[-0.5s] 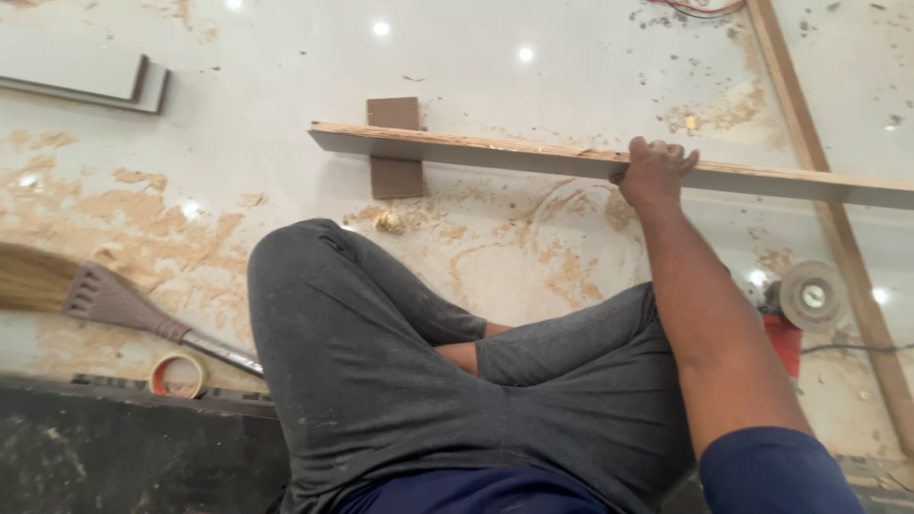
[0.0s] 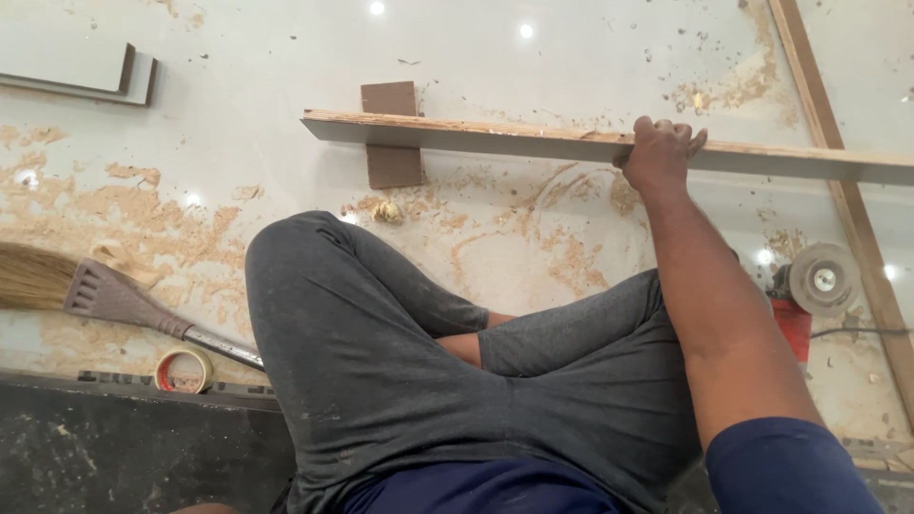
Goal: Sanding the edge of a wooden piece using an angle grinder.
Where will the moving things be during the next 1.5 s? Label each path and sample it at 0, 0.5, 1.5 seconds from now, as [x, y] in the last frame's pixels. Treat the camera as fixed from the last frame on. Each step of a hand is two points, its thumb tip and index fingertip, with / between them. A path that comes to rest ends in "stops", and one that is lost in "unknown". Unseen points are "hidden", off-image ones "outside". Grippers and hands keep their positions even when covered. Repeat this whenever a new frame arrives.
long grey laminated wooden plank: [611, 147] [583, 126] [617, 134]
right hand: [616, 162]/[637, 140] [603, 139]/[627, 110] [638, 161]/[684, 100]

